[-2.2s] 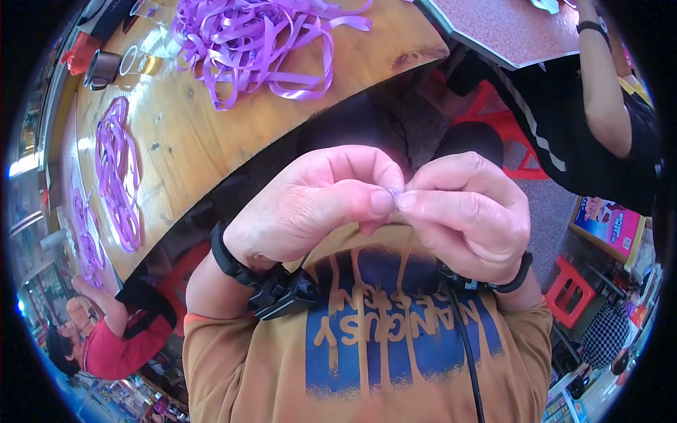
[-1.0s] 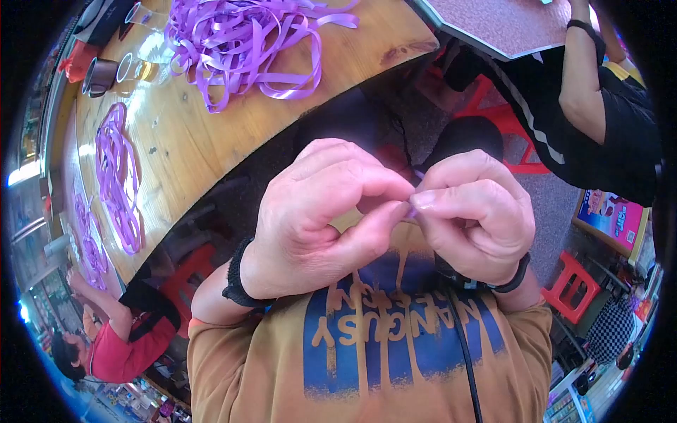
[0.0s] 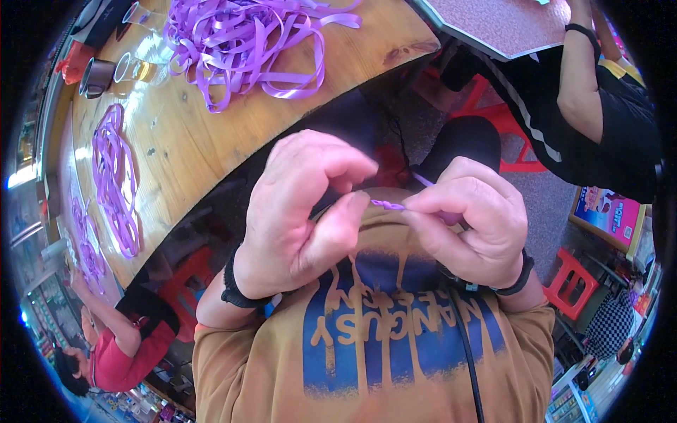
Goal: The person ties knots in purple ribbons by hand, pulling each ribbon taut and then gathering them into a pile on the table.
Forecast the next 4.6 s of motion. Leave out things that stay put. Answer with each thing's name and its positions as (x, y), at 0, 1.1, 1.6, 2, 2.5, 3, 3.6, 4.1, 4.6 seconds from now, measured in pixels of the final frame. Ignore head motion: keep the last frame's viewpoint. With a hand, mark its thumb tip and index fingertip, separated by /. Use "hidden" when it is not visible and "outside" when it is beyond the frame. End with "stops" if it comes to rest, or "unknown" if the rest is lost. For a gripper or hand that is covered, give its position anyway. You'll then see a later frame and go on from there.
purple ribbon with small clasps: (400, 207) (457, 177) (428, 190) (413, 193) (495, 186) (370, 178) (377, 180) (386, 142) (436, 207)
left hand: (348, 197)/(366, 180) (326, 184)/(330, 178) (293, 200)/(298, 168) (250, 183)/(262, 150) (389, 193)/(403, 178) (337, 180)/(343, 158) (364, 191)/(361, 179) (374, 152)/(377, 154) (393, 176)/(396, 171)
right hand: (413, 211)/(417, 203) (620, 172)/(616, 171) (601, 175)/(598, 175) (588, 183)/(583, 181) (414, 197)/(385, 144) (395, 191)/(398, 178) (396, 188)/(399, 176) (386, 179)/(389, 171) (409, 170)/(401, 157)

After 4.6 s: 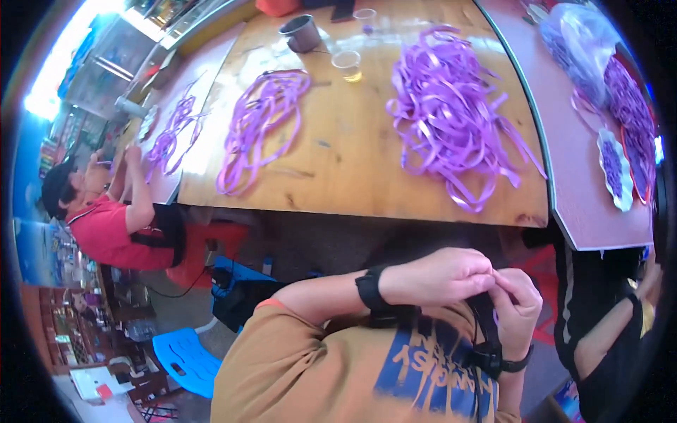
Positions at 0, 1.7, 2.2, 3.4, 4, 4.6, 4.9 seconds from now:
purple ribbon with small clasps: (495, 314) (496, 289) (496, 285) (492, 297) (477, 287) (472, 279) (476, 278)
left hand: (487, 284)/(486, 282) (496, 283)/(494, 288) (493, 288)/(497, 284) (477, 294)/(487, 293) (463, 280)/(468, 280) (458, 278)/(464, 277) (460, 271)/(468, 270)
right hand: (491, 286)/(494, 276) (495, 300)/(505, 294) (497, 295)/(508, 287) (498, 299)/(509, 297) (477, 295)/(487, 287) (474, 287)/(478, 278) (484, 288)/(488, 282)

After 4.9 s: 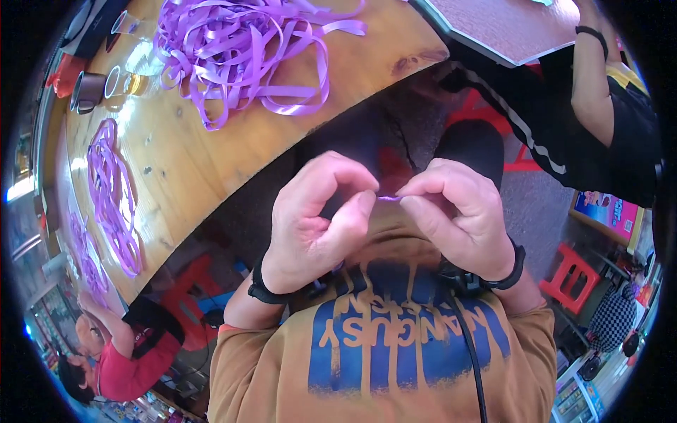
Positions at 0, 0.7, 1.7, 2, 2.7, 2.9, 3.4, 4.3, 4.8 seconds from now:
purple ribbon with small clasps: (388, 198) (363, 201) (471, 204) (462, 215) (347, 175) (357, 171) (406, 135) (405, 185) (380, 211)
left hand: (359, 202)/(367, 195) (256, 218)/(265, 211) (442, 218)/(448, 207) (441, 228)/(449, 213) (133, 209)/(143, 190) (140, 205)/(139, 171) (109, 208)/(105, 192) (115, 203)/(116, 192) (82, 255)/(78, 252)
right hand: (409, 204)/(409, 192) (458, 209)/(453, 194) (512, 207)/(497, 202) (480, 224)/(467, 204) (576, 180)/(568, 182) (568, 189)/(561, 188) (556, 175)/(548, 149) (576, 164)/(573, 155) (590, 157)/(591, 155)

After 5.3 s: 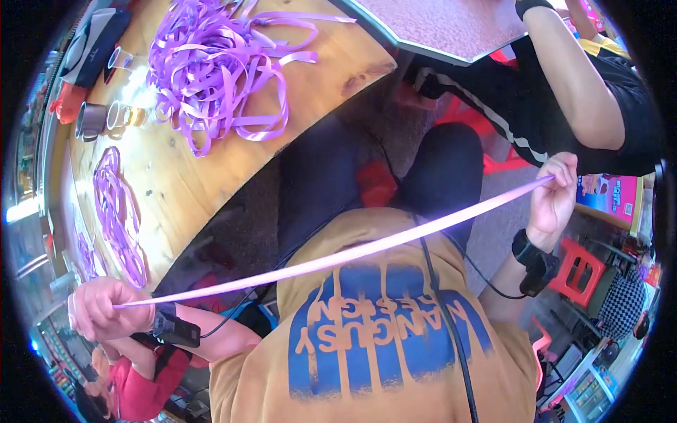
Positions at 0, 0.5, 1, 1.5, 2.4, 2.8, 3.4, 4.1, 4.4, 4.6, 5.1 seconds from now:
purple ribbon with small clasps: (349, 255) (363, 199) (305, 180) (316, 167) (419, 207) (411, 217) (402, 219) (389, 215) (381, 216) (377, 218) (367, 225)
left hand: (85, 332)/(84, 329) (96, 244)/(93, 229) (97, 246)/(92, 224) (116, 232)/(116, 223) (391, 213)/(390, 190) (388, 227)/(404, 205) (388, 232)/(393, 215) (376, 213)/(383, 208) (371, 222)/(370, 204) (367, 224)/(362, 205) (365, 236)/(362, 218)
right hand: (574, 160)/(574, 162) (590, 158)/(587, 148) (581, 121)/(578, 113) (542, 126)/(539, 119) (438, 235)/(448, 206) (426, 226)/(418, 210) (410, 226)/(408, 214) (409, 205)/(403, 211) (406, 211)/(391, 212) (401, 213)/(381, 213) (376, 235)/(378, 227)

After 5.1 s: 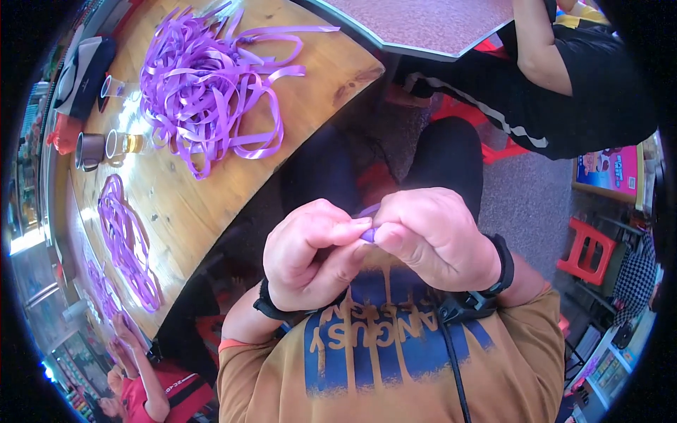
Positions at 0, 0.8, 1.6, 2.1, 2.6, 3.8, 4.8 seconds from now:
purple ribbon with small clasps: (369, 232) (383, 225) (380, 229) (344, 236) (142, 248) hidden hidden
purple ribbon with small clasps: hidden hidden hidden hidden hidden (81, 124) (361, 184)
left hand: (368, 242)/(363, 225) (375, 237)/(378, 218) (372, 242)/(377, 213) (306, 253)/(307, 233) (77, 245)/(75, 240) unknown
right hand: (377, 241)/(380, 232) (395, 226)/(400, 236) (396, 208)/(403, 255) (369, 223)/(368, 232) (361, 185)/(348, 179) (411, 176)/(400, 175) (559, 125)/(547, 140)

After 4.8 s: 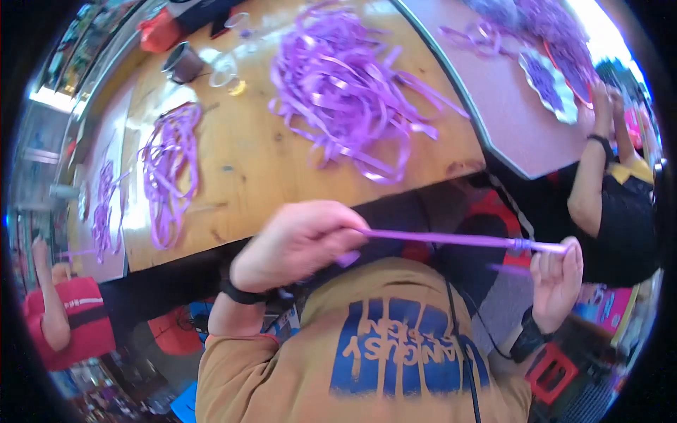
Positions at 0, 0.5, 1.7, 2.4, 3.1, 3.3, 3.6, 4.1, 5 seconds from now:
purple ribbon with small clasps: (450, 239) (472, 250) (448, 251) (438, 244) (450, 244) (439, 240) (433, 237) (439, 223) (451, 261)
left hand: (355, 240)/(358, 233) (223, 195)/(226, 205) (222, 81)/(215, 78) (321, 135)/(324, 122) (429, 234)/(423, 236) (431, 239)/(434, 228) (420, 242)/(417, 238) (433, 223)/(435, 221) (449, 252)/(448, 259)
right hand: (573, 245)/(562, 252) (571, 259)/(553, 263) (456, 254)/(454, 256) (449, 249)/(445, 250) (443, 247)/(447, 242) (442, 244)/(444, 240) (441, 245)/(442, 240) (436, 241)/(440, 239) (455, 268)/(462, 260)

